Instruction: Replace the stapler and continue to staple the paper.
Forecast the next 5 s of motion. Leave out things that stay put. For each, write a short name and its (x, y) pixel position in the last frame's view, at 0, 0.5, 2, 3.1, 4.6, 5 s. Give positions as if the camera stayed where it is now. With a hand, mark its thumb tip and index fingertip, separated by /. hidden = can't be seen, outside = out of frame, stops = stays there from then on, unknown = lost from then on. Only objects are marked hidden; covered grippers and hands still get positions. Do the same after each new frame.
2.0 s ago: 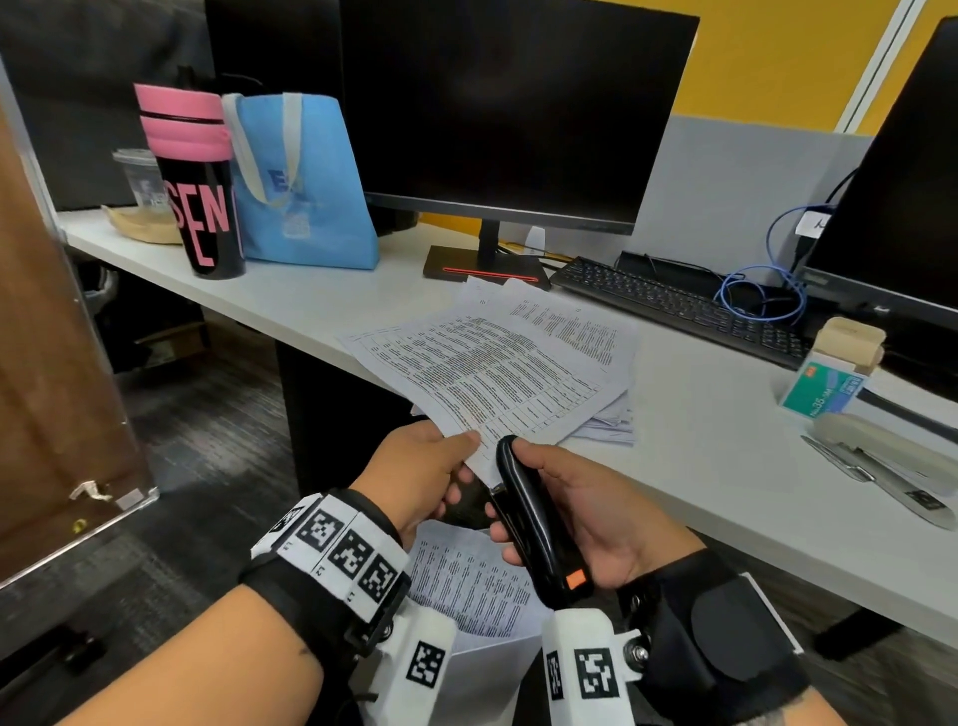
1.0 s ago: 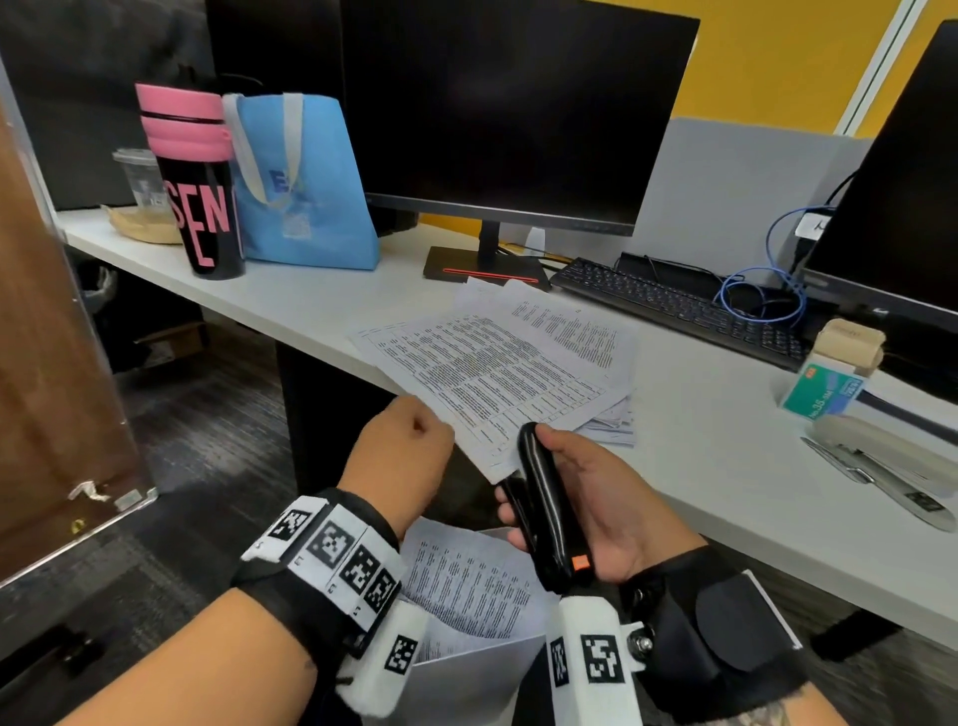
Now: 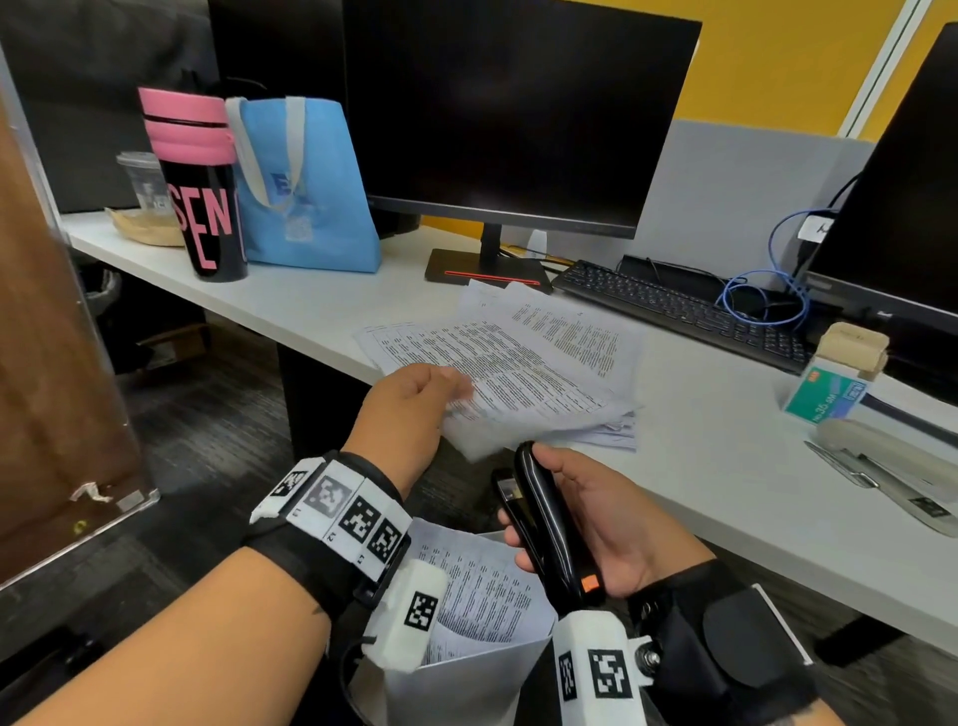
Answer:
black stapler with orange tab: (551, 527) (558, 525) (526, 537) (550, 524) (492, 516) (497, 517)
left hand: (459, 365)/(471, 385) (483, 433)/(485, 458) (495, 449)/(500, 460) (462, 384)/(456, 396) (460, 431)/(473, 431) (481, 423)/(489, 471)
right hand: (526, 449)/(497, 498) (533, 444)/(502, 494) (486, 451)/(468, 494) (528, 442)/(495, 492) (476, 441)/(454, 487) (478, 441)/(457, 480)

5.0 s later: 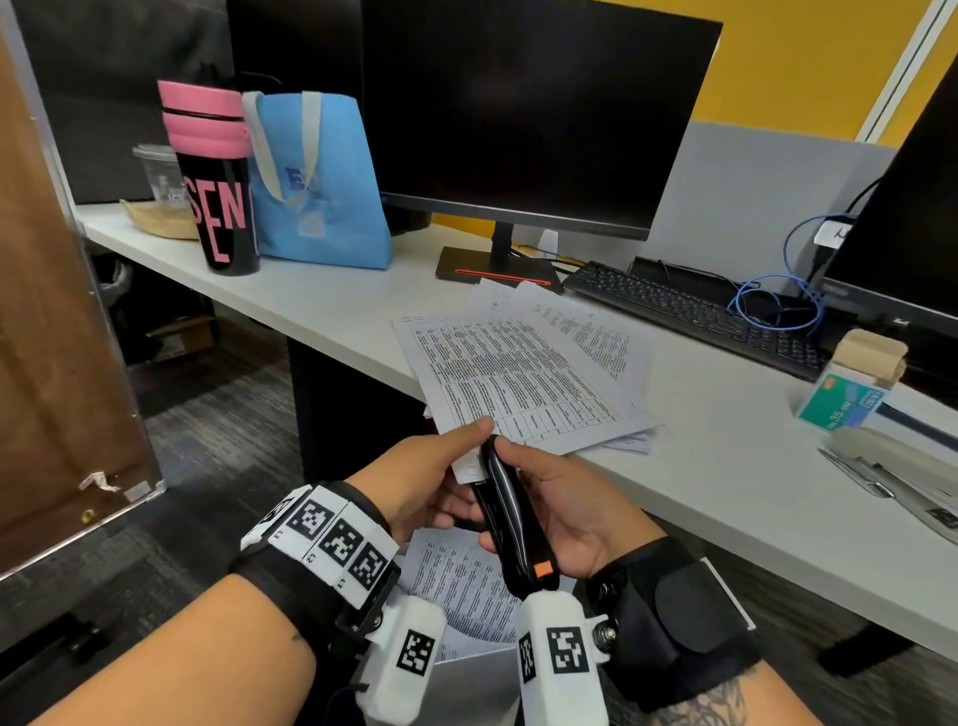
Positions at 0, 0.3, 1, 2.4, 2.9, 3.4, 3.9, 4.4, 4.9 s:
black stapler with orange tab: (516, 518) (522, 525) (535, 534) (707, 427) (725, 431) stops
set of printed sheets: (510, 382) (516, 380) (525, 373) (513, 390) (539, 385) (521, 392) (474, 523) (489, 550) (487, 582)
left hand: (493, 423)/(500, 471) (493, 433)/(496, 448) (482, 414)/(480, 435) (435, 407)/(403, 369) (455, 417)/(489, 350) (428, 432)/(437, 404) (406, 492)/(412, 476) (413, 522)/(431, 513) (435, 527)/(447, 505)
right hand: (490, 441)/(469, 479) (484, 436)/(470, 477) (519, 453)/(486, 494) (690, 394)/(717, 375) (613, 367)/(604, 403) (590, 433)/(595, 426) (549, 522)/(543, 523) (571, 548)/(564, 557) (524, 543)/(515, 517)

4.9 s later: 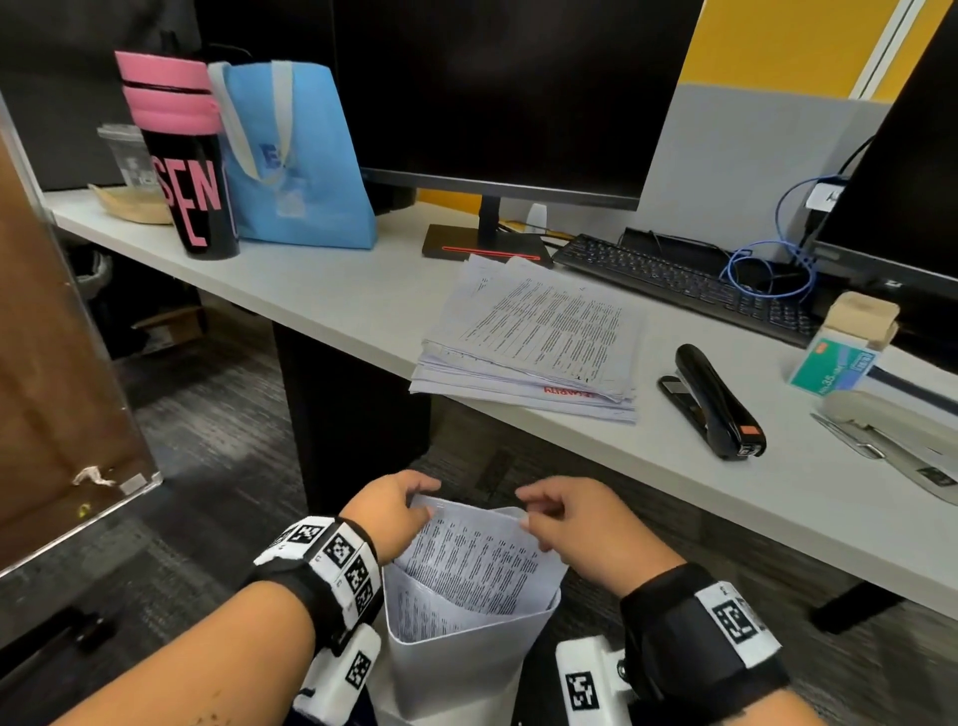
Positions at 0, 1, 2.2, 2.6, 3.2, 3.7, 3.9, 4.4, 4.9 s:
black stapler with orange tab: (716, 403) hidden (703, 383) (664, 444) (550, 506) (539, 504) (541, 512) (532, 519) (551, 498)
set of printed sheets: (539, 325) (539, 325) (518, 381) (506, 355) (532, 360) (536, 366) (537, 364) (540, 365) (527, 357)
left hand: (429, 506)/(441, 484) (469, 407)/(466, 425) (468, 404)/(496, 411) (475, 392)/(485, 408) (497, 399)/(480, 417) (505, 424)/(488, 435) (506, 407)/(493, 439) (515, 417)/(519, 442) (496, 396)/(492, 443)
right hand: (518, 518)/(509, 492) (613, 367)/(605, 376) (689, 400)/(715, 408) (625, 360)/(587, 434) (524, 418)/(486, 504) (518, 420)/(482, 487) (513, 430)/(485, 497) (499, 434)/(480, 481) (523, 417)/(494, 488)

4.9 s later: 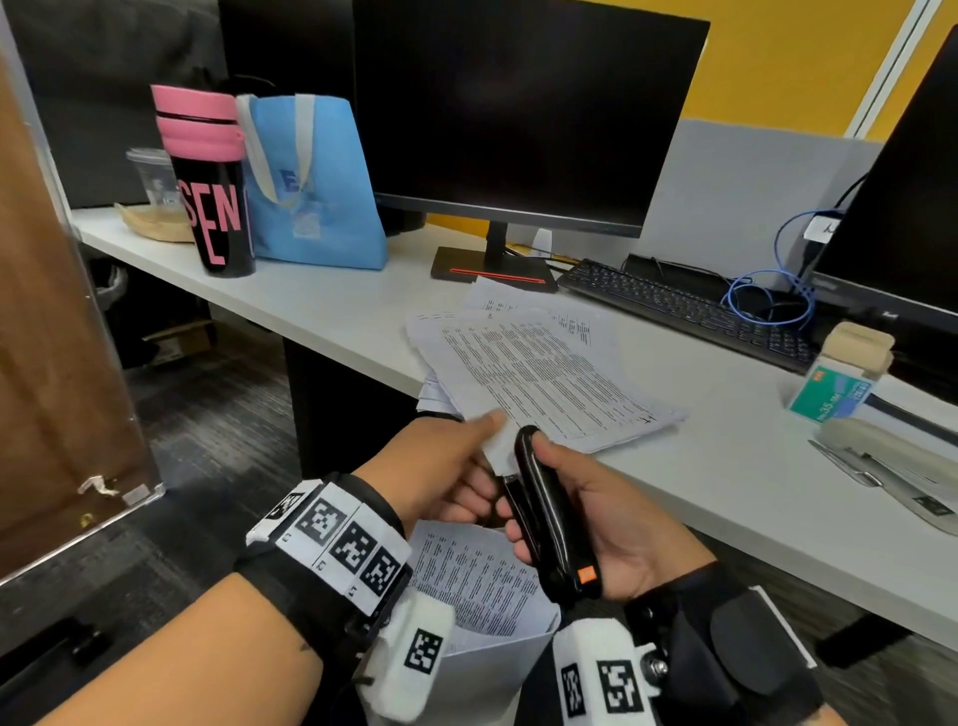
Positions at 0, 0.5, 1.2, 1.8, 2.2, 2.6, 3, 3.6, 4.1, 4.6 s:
black stapler with orange tab: (554, 515) (569, 540) (569, 531) (555, 510) (554, 514) (547, 525) (544, 524) (539, 529) (538, 531) (570, 509)
left hand: (501, 416)/(496, 462) (495, 412)/(487, 438) (469, 427)/(508, 422) (488, 434)/(487, 444) (480, 449)/(480, 456) (531, 434)/(533, 454) (521, 435)/(528, 453) (541, 438)/(537, 453) (538, 443)/(532, 451) (450, 445)/(485, 375)
right hand: (527, 437)/(498, 506) (537, 460)/(509, 537) (545, 448)/(509, 524) (537, 433)/(505, 488) (533, 441)/(501, 493) (525, 441)/(499, 490) (516, 437)/(499, 482) (513, 450)/(499, 477) (510, 452)/(500, 480) (552, 434)/(518, 486)

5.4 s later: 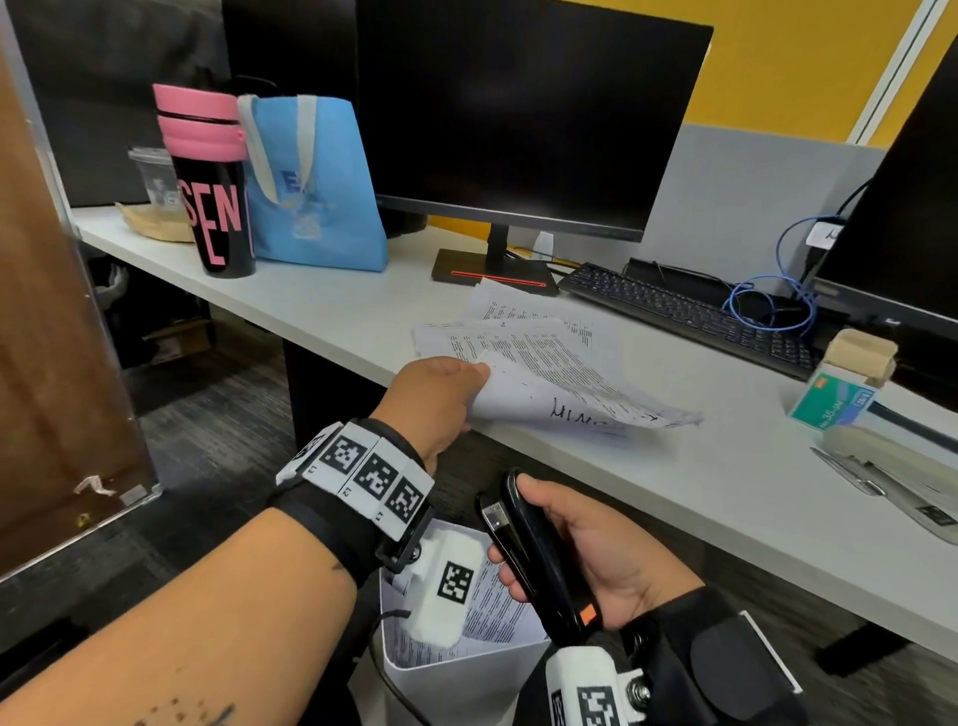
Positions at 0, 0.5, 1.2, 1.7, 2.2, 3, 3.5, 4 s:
black stapler with orange tab: (542, 558) (553, 540) (522, 507) (517, 527) (535, 511) (533, 579) (533, 575) (534, 532)
left hand: (487, 360)/(491, 379) (456, 406)/(458, 443) (483, 443)/(477, 464) (514, 438)/(510, 459) (467, 426)/(477, 441) (475, 384)/(477, 394) (475, 382)/(476, 395) (459, 420)/(461, 431)
right hand: (510, 483)/(483, 532) (532, 460)/(498, 518) (507, 430)/(479, 474) (487, 452)/(471, 480) (524, 434)/(488, 480) (509, 513)/(474, 551) (511, 505)/(477, 549) (525, 452)/(488, 505)

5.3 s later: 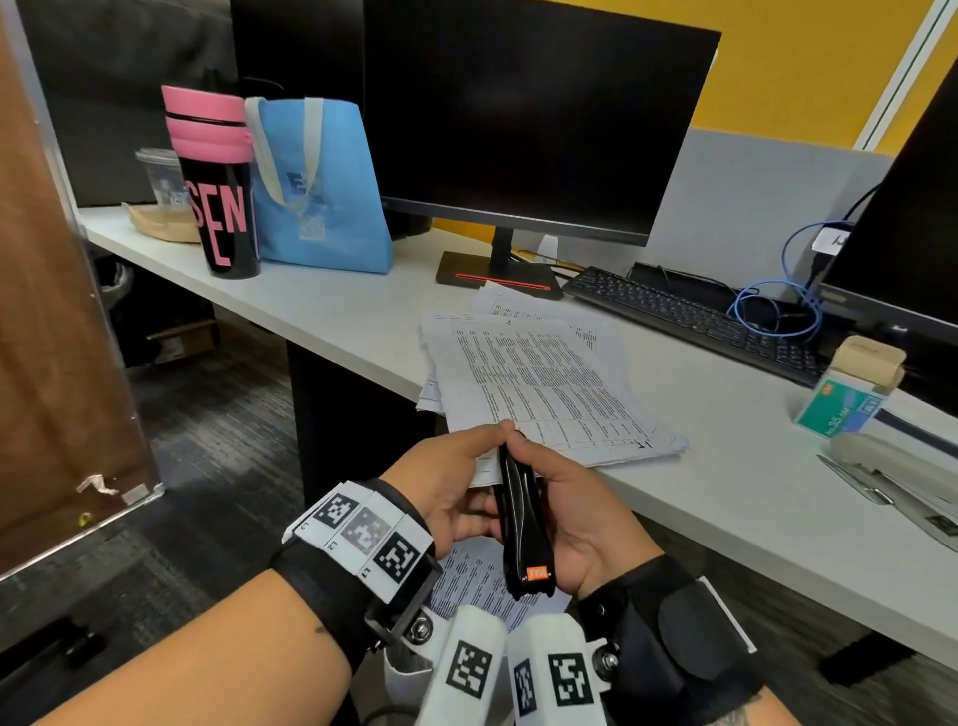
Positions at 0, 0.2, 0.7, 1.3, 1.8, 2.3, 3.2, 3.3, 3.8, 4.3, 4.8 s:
black stapler with orange tab: (524, 521) (528, 520) (550, 575) (539, 560) (566, 512) (749, 437) (754, 451) stops
set of printed sheets: (539, 391) (545, 393) (544, 396) (540, 372) (538, 371) (525, 394) (521, 422) (523, 420) (540, 375) (487, 493) (479, 574)
left hand: (523, 426)/(522, 450) (519, 428)/(521, 446) (464, 462)/(496, 425) (477, 358)/(467, 394) (478, 353)/(462, 390) (456, 381)/(446, 400) (488, 434)/(524, 362) (494, 436)/(534, 369) (448, 410)/(442, 378) (410, 493)/(409, 486) (418, 518)/(416, 528)
right hand: (498, 431)/(474, 444) (502, 432)/(485, 456) (513, 507)/(495, 543) (515, 474)/(482, 530) (566, 423)/(506, 476) (707, 416)/(716, 421) (631, 402)/(621, 423) (608, 411)/(602, 416) (597, 439)/(593, 404) (542, 529)/(551, 539) (558, 553)/(540, 559)

